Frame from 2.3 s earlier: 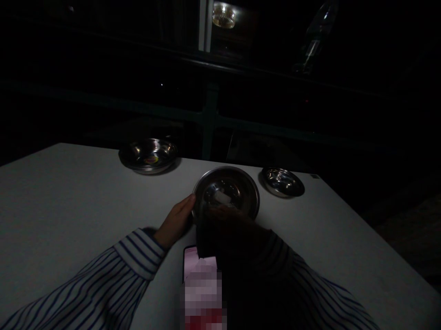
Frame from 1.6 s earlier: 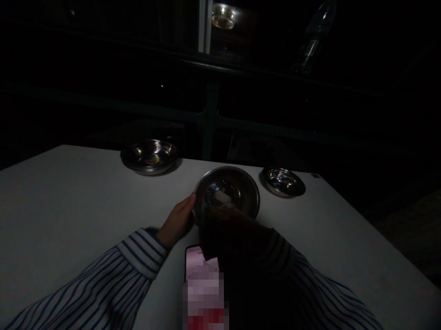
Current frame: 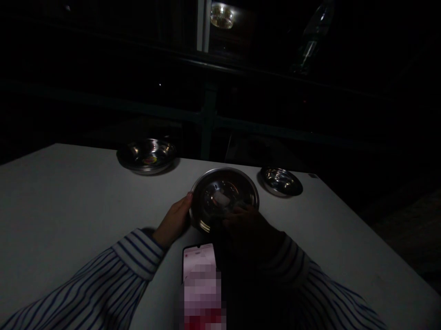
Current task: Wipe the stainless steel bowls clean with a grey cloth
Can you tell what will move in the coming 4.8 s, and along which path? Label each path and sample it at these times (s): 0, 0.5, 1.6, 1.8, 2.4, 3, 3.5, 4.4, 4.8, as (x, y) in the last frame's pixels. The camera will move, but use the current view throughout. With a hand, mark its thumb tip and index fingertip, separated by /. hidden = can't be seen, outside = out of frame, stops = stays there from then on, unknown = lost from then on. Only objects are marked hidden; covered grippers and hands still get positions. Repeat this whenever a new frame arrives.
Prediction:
grey cloth: (227, 232) (210, 231) (205, 232) (225, 232) (201, 230) (226, 230) (199, 229) (218, 237) (205, 237)
right hand: (222, 235)/(222, 229) (212, 230)/(203, 221) (208, 231)/(198, 219) (223, 237)/(220, 227) (204, 225)/(197, 217) (226, 237)/(223, 226) (200, 227)/(201, 221) (213, 234)/(205, 218) (205, 235)/(196, 221)

